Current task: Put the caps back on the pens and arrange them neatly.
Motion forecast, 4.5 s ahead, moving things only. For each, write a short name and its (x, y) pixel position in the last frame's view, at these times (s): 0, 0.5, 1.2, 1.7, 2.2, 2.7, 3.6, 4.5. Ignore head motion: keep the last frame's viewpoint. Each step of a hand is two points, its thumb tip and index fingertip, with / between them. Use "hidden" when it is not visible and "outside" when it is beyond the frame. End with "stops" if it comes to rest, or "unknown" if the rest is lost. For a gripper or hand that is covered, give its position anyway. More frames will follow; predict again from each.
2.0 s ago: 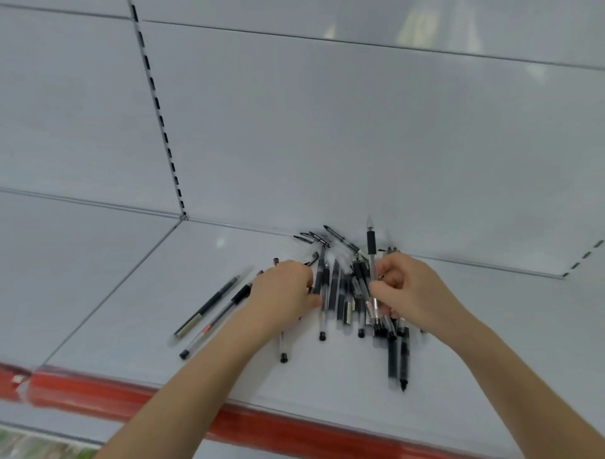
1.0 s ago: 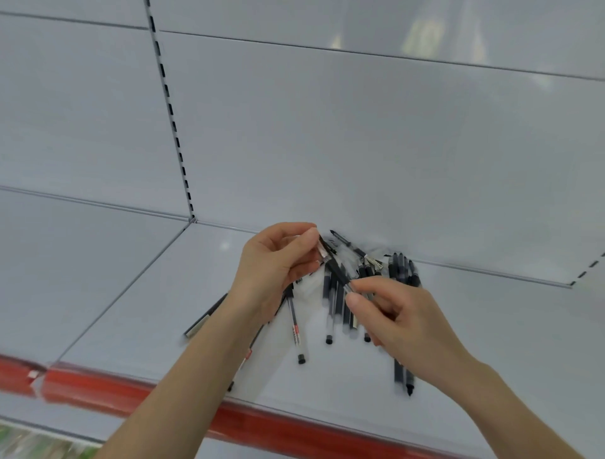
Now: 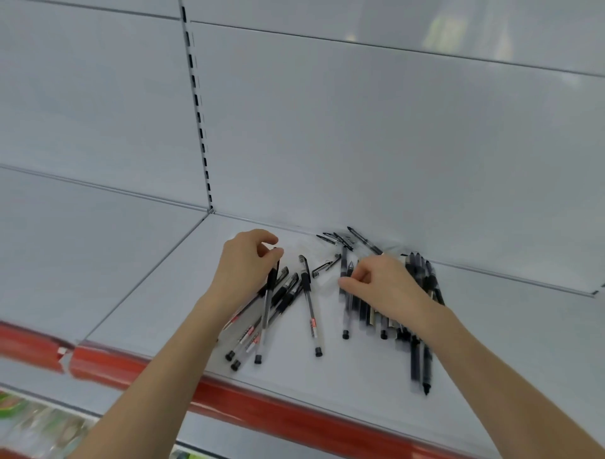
clear gel pen with black grip: (348, 301) (348, 301) (368, 292) (412, 276) (412, 288) (403, 286) (310, 289) (308, 317)
clear pen cap with black clip: (321, 269) (321, 269) (329, 255) (341, 235) (343, 231) (351, 233) (295, 239) hidden
left hand: (278, 243)/(278, 237) (281, 245)/(279, 241) (321, 254)/(316, 257) (327, 236)/(335, 239) (335, 223)/(343, 226) (343, 219)/(355, 219) (297, 223)/(297, 229) (330, 272)/(321, 271)
right hand: (342, 275)/(359, 285) (334, 308)/(349, 298) (367, 299)/(371, 317) (402, 277)/(404, 286) (403, 291)/(399, 293) (391, 288)/(391, 293) (362, 285)/(373, 299) (400, 282)/(404, 293)

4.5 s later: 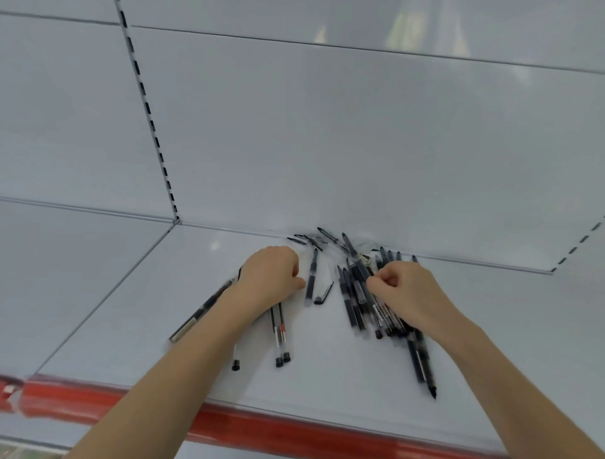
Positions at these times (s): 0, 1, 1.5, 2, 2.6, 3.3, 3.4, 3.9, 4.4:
black rollerball pen: (364, 268) (380, 259) (365, 268) (366, 271) (353, 284) (235, 318) (249, 319) stops
black rollerball pen: (312, 277) (312, 277) (312, 277) (312, 277) (312, 277) (312, 277) (312, 277) (352, 263) (354, 273)
transparent pen cap: hidden (313, 242) (308, 242) (310, 239) (317, 241) (246, 271) hidden hidden hidden
left hand: (301, 274)/(292, 274) (303, 247)/(312, 244) (305, 239)/(311, 230) (303, 237)/(301, 225) (310, 225)/(313, 222) (251, 249)/(247, 250) (252, 253)/(248, 253) (302, 272)/(281, 264) (303, 273)/(295, 263)
right hand: (368, 278)/(374, 289) (379, 265)/(376, 276) (371, 275)/(363, 283) (371, 278)/(362, 287) (351, 273)/(352, 296) (304, 274)/(330, 289) (306, 277)/(330, 285) (352, 267)/(359, 281) (352, 278)/(350, 277)

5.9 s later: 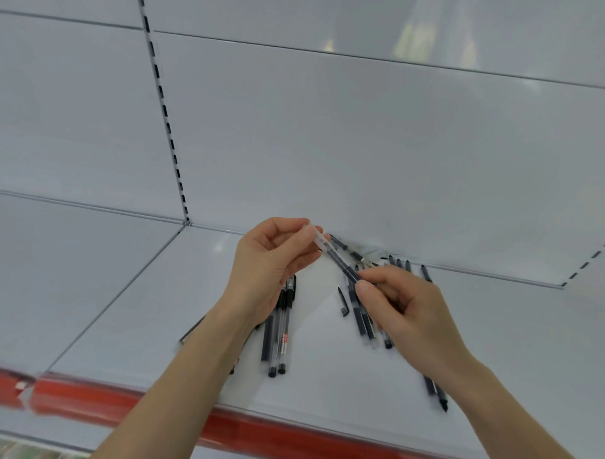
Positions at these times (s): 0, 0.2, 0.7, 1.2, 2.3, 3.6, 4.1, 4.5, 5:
black rollerball pen: (361, 285) (354, 281) (263, 314) (264, 320) hidden hidden hidden hidden hidden
black rollerball pen: hidden hidden hidden hidden (404, 285) (370, 284) (353, 292) (266, 308) (252, 323)
transparent pen cap: (321, 240) (317, 237) (265, 270) hidden hidden hidden hidden hidden hidden
transparent pen cap: hidden hidden hidden hidden (339, 248) (342, 241) (324, 248) (259, 268) hidden
clear pen cap with black clip: (342, 302) (342, 302) (342, 302) (342, 302) (342, 302) (342, 302) (342, 302) (332, 323) (406, 313)
left hand: (310, 230)/(311, 225) (308, 226)/(307, 222) (271, 252)/(274, 249) (268, 254)/(266, 250) (341, 244)/(354, 241) (347, 232)/(348, 223) (324, 233)/(328, 227) (266, 250)/(262, 247) (306, 252)/(301, 249)
right hand: (352, 281)/(351, 291) (344, 275)/(346, 288) (341, 292)/(352, 296) (343, 305)/(361, 308) (402, 283)/(396, 293) (365, 277)/(359, 300) (352, 273)/(336, 294) (331, 317)/(338, 315) (388, 293)/(392, 295)

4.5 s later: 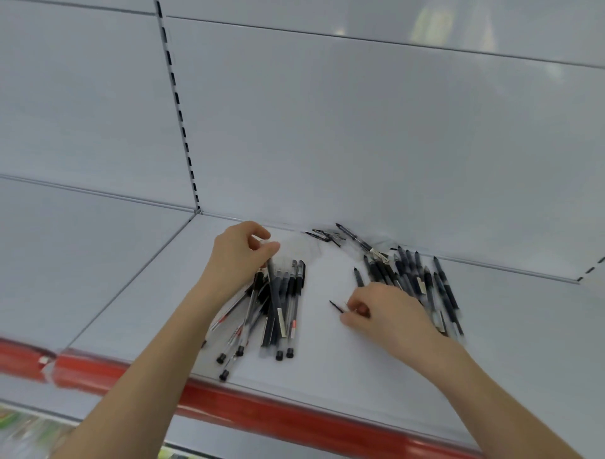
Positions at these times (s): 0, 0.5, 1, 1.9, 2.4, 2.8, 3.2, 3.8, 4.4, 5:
black rollerball pen: (275, 294) (261, 309) hidden hidden hidden hidden hidden hidden hidden hidden
clear gel pen with black grip: hidden hidden hidden (373, 294) (377, 274) (371, 274) (362, 282) (305, 331) stops
clear pen cap with black clip: (340, 309) (411, 301) (486, 292) (453, 283) (457, 212) (415, 225) (402, 239) (328, 293) stops
clear pen cap with black clip: hidden hidden hidden hidden hidden hidden hidden (320, 235) (329, 237) (333, 238)
left hand: (276, 238)/(272, 234) (315, 241)/(310, 238) (403, 273)/(374, 267) (370, 275)/(368, 274) (385, 264)/(396, 262) (380, 263)/(396, 259) (372, 270)/(386, 269) (330, 305)/(313, 295) (320, 230)/(321, 230) (326, 236)/(327, 232)
right hand: (340, 305)/(346, 303) (398, 283)/(401, 284) (461, 289)/(464, 291) (446, 277)/(446, 269) (458, 199)/(464, 182) (411, 219)/(409, 203) (403, 231)/(397, 220) (387, 285)/(395, 283) (395, 294)/(403, 299) (396, 277)/(394, 275)

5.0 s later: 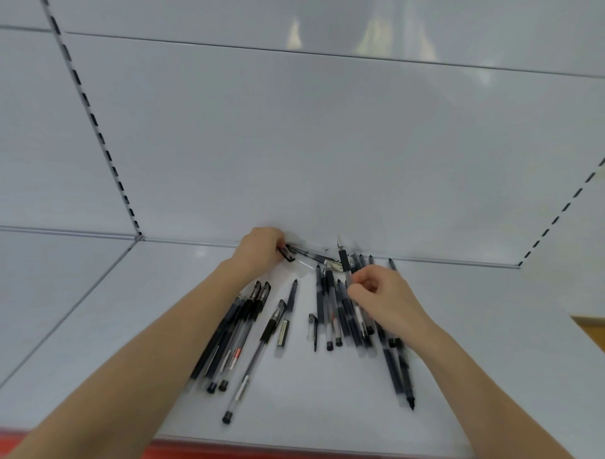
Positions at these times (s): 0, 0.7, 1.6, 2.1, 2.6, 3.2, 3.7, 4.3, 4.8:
clear gel pen with black grip: (352, 287) (347, 291) (341, 319) (230, 362) (220, 370) stops
clear pen cap with black clip: (285, 252) (304, 229) (313, 248) (260, 297) hidden hidden hidden hidden hidden
left hand: (279, 250)/(280, 245) (296, 209)/(291, 210) (311, 235)/(309, 232) (261, 278)/(264, 276) (257, 278)/(252, 276) (271, 261)/(260, 260) (265, 264)/(268, 254) (269, 235)/(280, 230) (270, 231)/(269, 224)
right hand: (346, 286)/(344, 285) (341, 283)/(339, 295) (328, 289)/(331, 310) (312, 304)/(319, 304) (317, 304)/(336, 314) (356, 285)/(352, 299) (345, 290)/(344, 281) (348, 284)/(347, 303) (346, 285)/(345, 304)

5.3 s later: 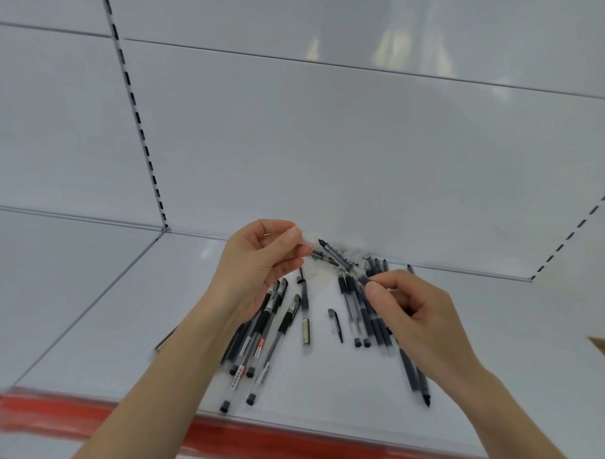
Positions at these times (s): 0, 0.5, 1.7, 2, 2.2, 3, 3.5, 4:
black rollerball pen: (364, 280) (363, 278) (343, 285) (330, 289) (325, 288) (242, 331) stops
black rollerball pen with pale label: (305, 315) (305, 315) (305, 315) (305, 315) (305, 315) (324, 299) (347, 298) (358, 272)
left hand: (298, 231)/(295, 228) (306, 240)/(314, 229) (289, 221)/(290, 226) (306, 230)/(309, 224) (307, 230)/(312, 222) (248, 252)/(246, 248) (274, 250)/(266, 243) (291, 237)/(293, 230)
right hand: (366, 286)/(364, 304) (365, 283)/(362, 302) (354, 298)/(347, 309) (330, 299)/(328, 320) (320, 295)/(319, 316) (322, 304)/(329, 303) (341, 300)/(346, 302) (353, 272)/(349, 278)

